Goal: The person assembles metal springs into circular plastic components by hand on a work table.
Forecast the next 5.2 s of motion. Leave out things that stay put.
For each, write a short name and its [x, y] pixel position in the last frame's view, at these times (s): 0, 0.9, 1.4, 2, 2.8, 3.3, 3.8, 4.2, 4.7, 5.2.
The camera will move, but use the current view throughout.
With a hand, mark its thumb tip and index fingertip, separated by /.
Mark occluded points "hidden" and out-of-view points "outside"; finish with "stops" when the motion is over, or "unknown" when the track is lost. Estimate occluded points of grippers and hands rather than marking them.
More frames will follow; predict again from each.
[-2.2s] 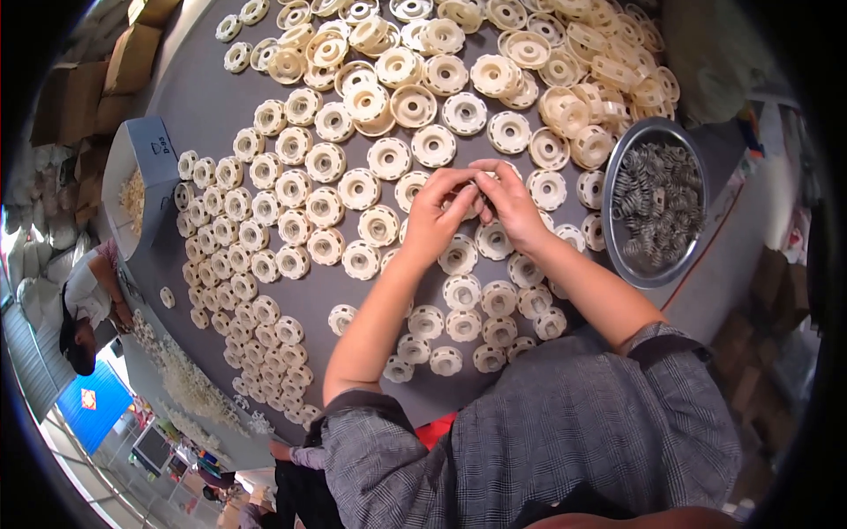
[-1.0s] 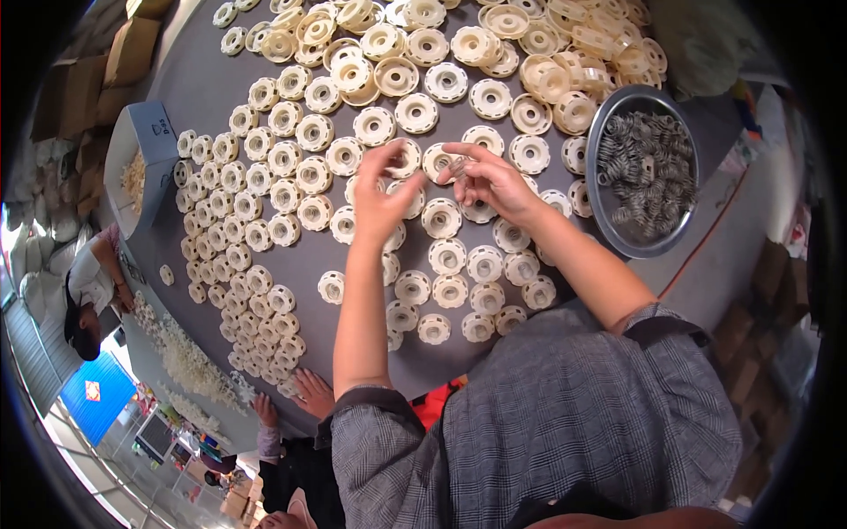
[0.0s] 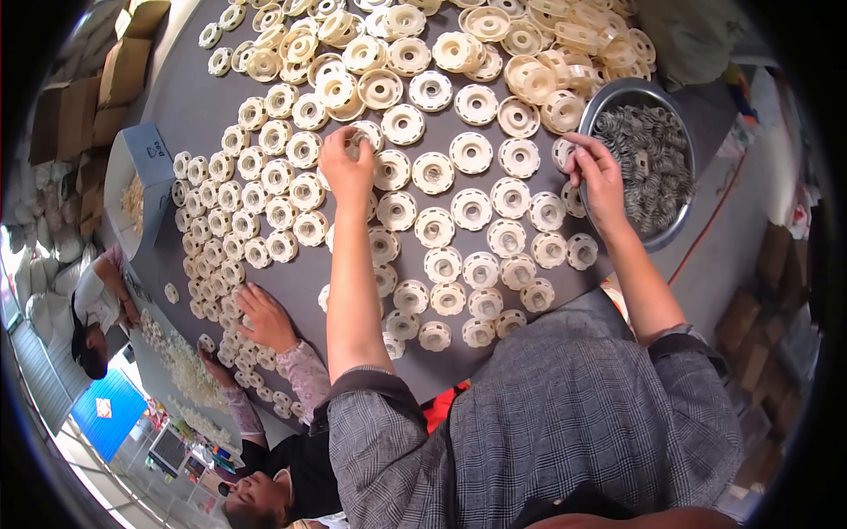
metal coil spring: hidden [612, 186] [583, 203] [467, 154] hidden hidden hidden hidden hidden hidden
metal coil spring: hidden hidden hidden hidden hidden [561, 212] [548, 182] [514, 169] [464, 101] hidden
metal coil spring: hidden hidden hidden hidden hidden hidden hidden hidden [619, 179] [571, 184]
left hand: [366, 143]/[356, 130] [547, 193]/[550, 182] [601, 221]/[598, 202] [477, 165]/[468, 148] [527, 187]/[520, 165] [554, 210]/[556, 204] [536, 180]/[541, 170] [506, 156]/[520, 166] [468, 107]/[467, 90] [567, 200]/[571, 171]
right hand: [578, 151]/[565, 138] [606, 188]/[609, 183] [613, 187]/[593, 184] [629, 176]/[635, 165] [584, 190]/[584, 183] [571, 202]/[572, 201] [596, 187]/[587, 176] [604, 171]/[606, 156] [615, 185]/[614, 169] [584, 188]/[577, 184]

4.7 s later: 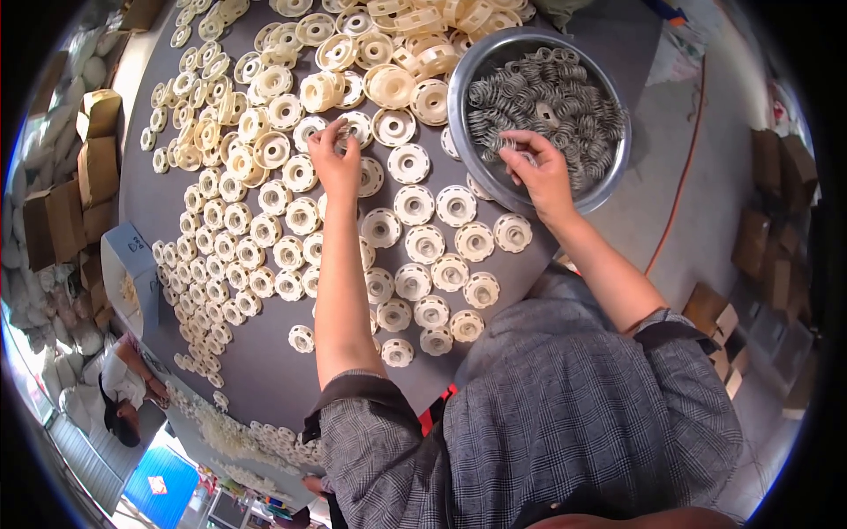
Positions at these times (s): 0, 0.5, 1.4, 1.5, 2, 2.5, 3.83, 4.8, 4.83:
cream plastic wheel: [435, 340] [435, 340] [435, 340] [435, 340] [435, 340] [435, 340] [435, 340] [384, 352] [377, 352]
cream plastic wheel: [397, 352] [397, 352] [397, 352] [397, 352] [397, 352] [397, 352] [399, 346] [381, 360] [377, 361]
cream plastic wheel: [482, 290] [482, 290] [482, 290] [482, 290] [482, 290] [482, 290] [482, 290] [401, 307] [392, 307]
cream plastic wheel: [512, 233] [512, 233] [512, 233] [512, 233] [512, 233] [512, 233] [513, 223] [402, 255] [393, 255]
cream plastic wheel: [431, 312] [431, 312] [431, 312] [431, 312] [431, 312] [431, 312] [431, 312] [375, 327] [367, 328]
cream plastic wheel: [331, 366] [331, 366] [331, 366] [331, 366] [331, 366] [331, 366] [331, 366] [346, 391] [342, 391]
metal coil spring: [507, 145] [452, 173] [404, 166] [403, 165] [402, 169] [409, 166] hidden hidden hidden
left hand: [350, 137]/[342, 122] [454, 191]/[444, 161] [412, 172]/[403, 157] [411, 172]/[400, 156] [408, 173]/[399, 166] [422, 172]/[415, 155] [472, 345]/[415, 350] [409, 344]/[362, 375] [405, 345]/[359, 377]
right hand: [503, 154]/[500, 137] [466, 171]/[463, 170] [522, 180]/[504, 160] [524, 181]/[507, 162] [529, 183]/[513, 165] [524, 185]/[506, 165] [508, 291]/[493, 251] [416, 315]/[383, 289] [409, 316]/[376, 291]

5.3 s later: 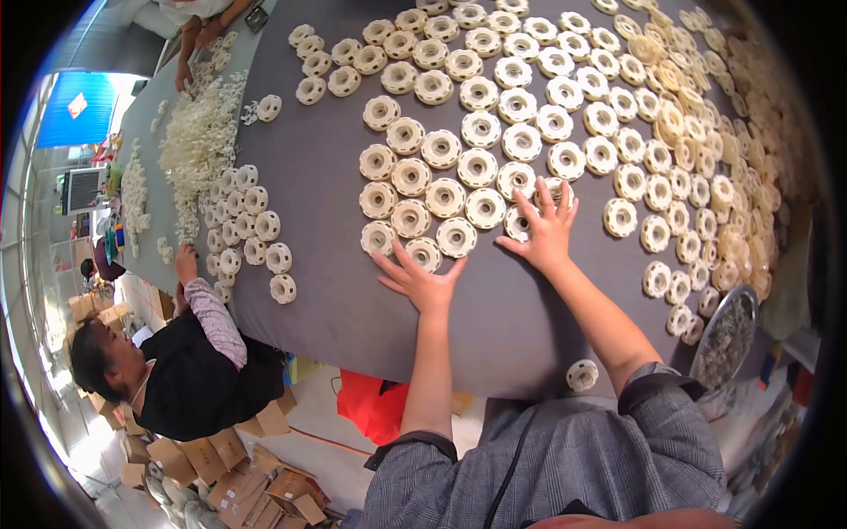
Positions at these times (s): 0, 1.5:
cream plastic wheel: [581, 376] [563, 349]
right hand: [501, 242]/[515, 194] [630, 365]/[660, 348]

